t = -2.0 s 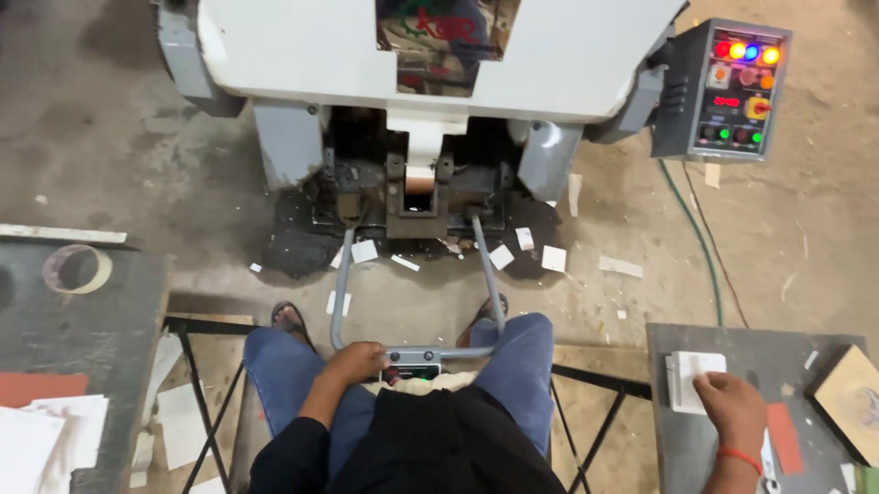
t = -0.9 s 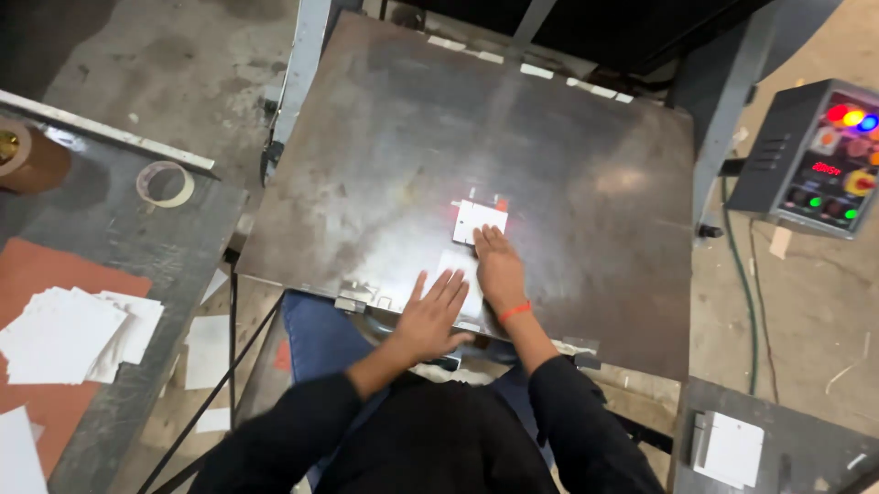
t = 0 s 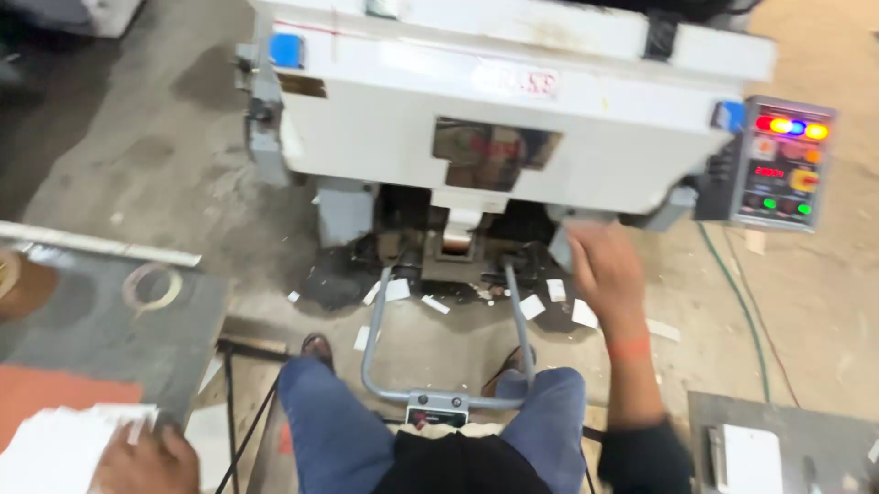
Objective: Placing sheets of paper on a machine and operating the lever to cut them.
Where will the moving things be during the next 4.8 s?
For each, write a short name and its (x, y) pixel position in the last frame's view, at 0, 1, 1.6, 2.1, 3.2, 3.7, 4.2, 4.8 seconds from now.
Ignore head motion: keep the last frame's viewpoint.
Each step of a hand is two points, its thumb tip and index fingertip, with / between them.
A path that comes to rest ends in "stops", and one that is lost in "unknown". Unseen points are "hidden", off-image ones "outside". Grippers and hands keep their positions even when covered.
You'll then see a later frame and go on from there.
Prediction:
white paper card: (69, 446) (14, 472) (14, 472) (14, 472) hidden hidden hidden hidden
white paper card: hidden hidden (420, 302) (65, 408) (35, 490) (35, 490) (35, 490) hidden
white paper card: (751, 460) hidden (448, 262) (450, 182) hidden (465, 131) (435, 342) (42, 471)
white paper card: hidden hidden (718, 443) hidden (750, 450) (782, 389) (441, 270) (472, 134)
left hand: (173, 429)/(155, 416) (413, 373)/(414, 370) (466, 351)/(444, 291) (132, 420)/(117, 398) (421, 404)/(420, 396) (474, 322)/(476, 318) (451, 392)/(432, 333) (94, 479)/(59, 485)
right hand: (581, 239)/(579, 230) (750, 415)/(749, 402) (466, 291)/(452, 263) (448, 196)/(459, 186) (759, 438)/(761, 426) (743, 430)/(741, 422) (457, 292)/(444, 274) (466, 133)/(472, 107)

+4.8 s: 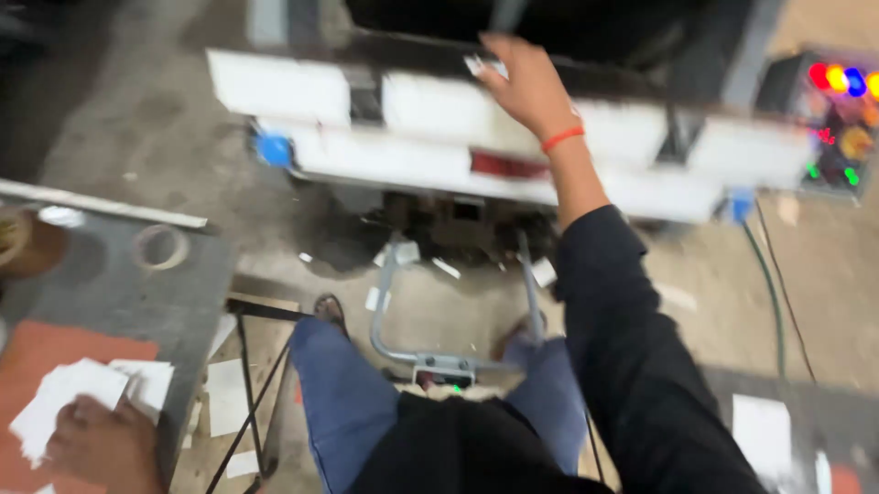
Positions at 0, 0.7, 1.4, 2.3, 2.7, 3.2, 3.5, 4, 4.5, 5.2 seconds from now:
white paper card: (71, 401) (80, 397) (88, 394) (88, 394) hidden hidden hidden hidden hidden hidden
white paper card: (483, 65) hidden hidden (205, 312) (92, 365) (88, 380) (86, 389) (83, 405) (83, 405) hidden
white paper card: (761, 432) (756, 364) hidden (468, 142) hidden hidden hidden (494, 68) (446, 302) (81, 392)
white paper card: hidden hidden (752, 383) (752, 383) (752, 383) (752, 382) (760, 390) (794, 377) (466, 216) hidden
left hand: (121, 409)/(90, 413) outside/(629, 473) (552, 406)/(560, 391) (208, 329)/(200, 312) (143, 382)/(94, 385) (360, 309)/(354, 301) (344, 305)/(336, 304) (482, 315)/(496, 303) (461, 340)/(451, 286) (131, 418)/(105, 414)
right hand: (478, 69)/(485, 38) (718, 373)/(744, 380) (795, 382)/(794, 366) (479, 162)/(473, 156) (535, 26)/(542, 26) (703, 394)/(766, 391) (702, 396)/(730, 407) (801, 408)/(794, 386) (477, 245)/(465, 219) (502, 68)/(510, 54)

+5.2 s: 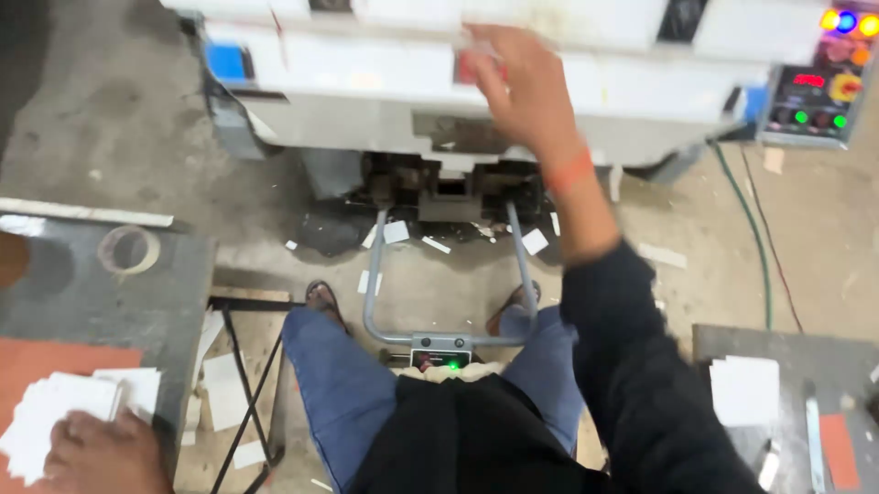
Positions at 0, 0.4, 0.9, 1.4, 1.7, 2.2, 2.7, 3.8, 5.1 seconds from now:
white paper card: (62, 412) (59, 422) (55, 438) (49, 459) (49, 459) (49, 459) hidden hidden hidden
white paper card: hidden hidden hidden (450, 105) (447, 240) (169, 335) (102, 390) (66, 445) hidden
white paper card: (747, 391) (754, 375) (756, 384) (775, 302) (479, 220) (466, 131) hidden (477, 29) (92, 381)
left hand: (122, 432)/(94, 430) (343, 314)/(336, 303) (403, 323)/(401, 309) (444, 268)/(452, 259) (487, 292)/(462, 232) (198, 359)/(184, 340) (181, 386)/(159, 377) (444, 310)/(448, 305) (137, 391)/(85, 396)
right hand: (476, 63)/(483, 49) (702, 375)/(747, 391) (742, 400)/(746, 407) (777, 343)/(775, 321) (502, 252)/(491, 225) (468, 147)/(466, 141) (597, 222)/(599, 210) unknown

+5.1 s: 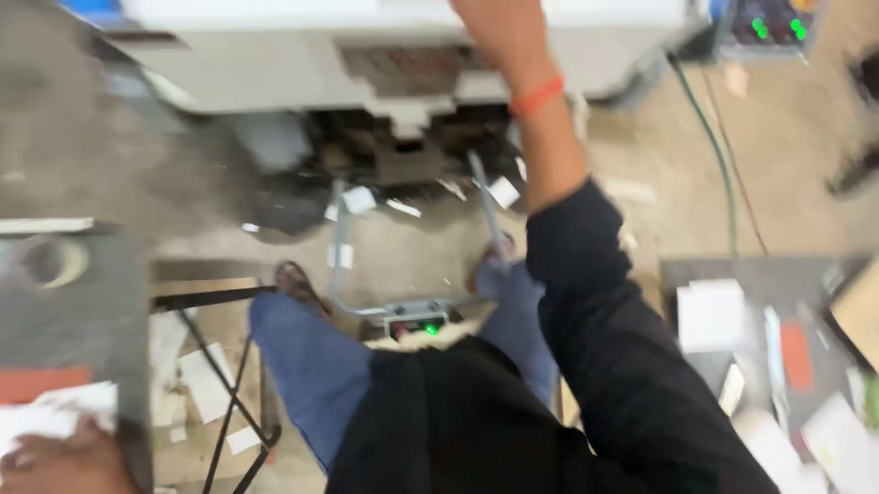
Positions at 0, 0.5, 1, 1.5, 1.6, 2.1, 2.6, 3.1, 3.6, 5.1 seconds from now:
white paper card: (34, 428) (26, 448) (17, 472) outside outside outside hidden hidden hidden hidden
white paper card: hidden hidden hidden (395, 150) (393, 191) (131, 372) (128, 383) (121, 403) (102, 455) hidden
white paper card: (711, 314) (700, 299) (709, 318) (550, 195) (434, 193) (398, 135) hidden hidden hidden (77, 419)
white paper card: hidden hidden hidden (710, 325) (710, 325) (710, 325) (710, 325) (716, 297) (710, 283) hidden
left hand: (96, 426)/(35, 442) (355, 323)/(348, 307) (376, 318)/(375, 305) (445, 192)/(434, 162) (443, 245)/(408, 190) (161, 393)/(139, 398) (192, 368)/(189, 362) (649, 474)/outside outside (128, 403)/(124, 389)

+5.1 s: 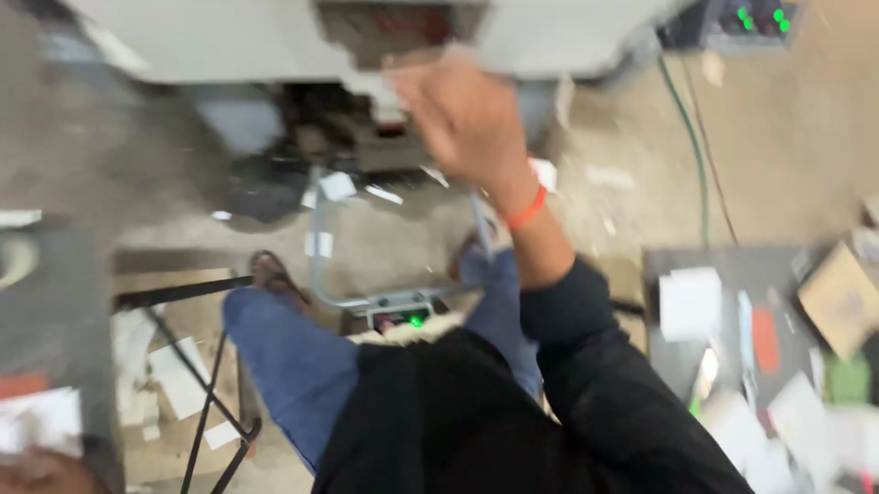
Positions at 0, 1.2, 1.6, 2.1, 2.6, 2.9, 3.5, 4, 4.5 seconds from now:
white paper card: (27, 425) outside outside outside hidden hidden hidden hidden hidden
white paper card: hidden hidden (380, 160) (108, 361) (45, 417) (27, 437) outside stops
white paper card: (691, 303) (750, 274) (423, 175) (385, 105) hidden hidden hidden (370, 123) (304, 315)
white paper card: hidden (692, 310) (692, 310) (692, 310) (692, 310) (684, 280) (699, 301) (575, 180) (371, 157)
left hand: (87, 404)/(81, 390) (378, 298)/(373, 294) (427, 219)/(392, 166) (143, 389)/(114, 374) (64, 428)/(24, 432) (297, 304)/(286, 299) (352, 305)/(350, 296) (427, 198)/(428, 189) (286, 337)/(292, 314)
right hand: (416, 93)/(419, 73) (740, 307)/(737, 298) (453, 204)/(436, 177) (399, 122)/(394, 114) (453, 191)/(443, 177) (647, 297)/(676, 297) (679, 321)/(683, 323) (602, 217)/(593, 192) (397, 177)/(377, 161)

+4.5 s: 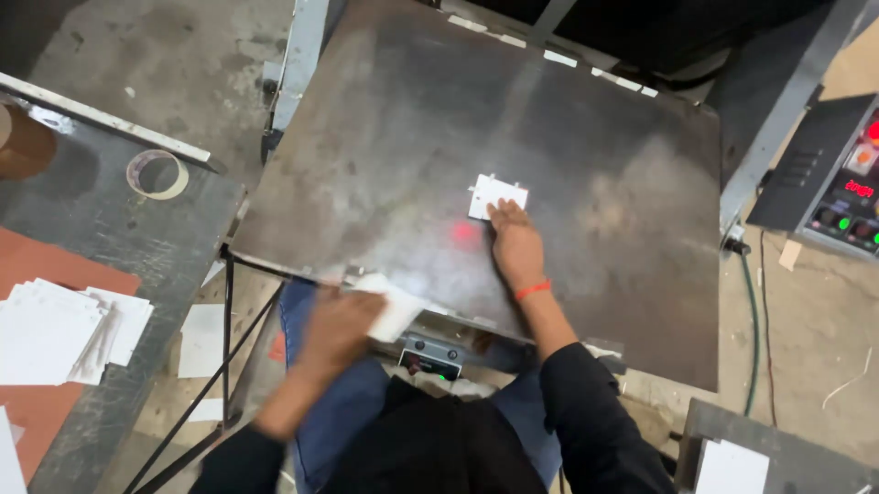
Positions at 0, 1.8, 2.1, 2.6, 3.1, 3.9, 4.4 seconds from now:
white paper card: (389, 305) (58, 334) (58, 334) (58, 334) hidden hidden hidden
white paper card: (497, 199) hidden (514, 188) (325, 284) (100, 305) (89, 322) (81, 335)
white paper card: (732, 469) hidden (655, 272) (502, 182) hidden hidden hidden
white paper card: hidden hidden (749, 479) (749, 479) (749, 479) (748, 437) (837, 463)
left hand: (357, 319)/(372, 301) (619, 477)/(594, 423) (550, 223)/(532, 182) (310, 304)/(317, 287) (133, 340)/(106, 329) (402, 314)/(401, 301) (471, 316)/(475, 310)

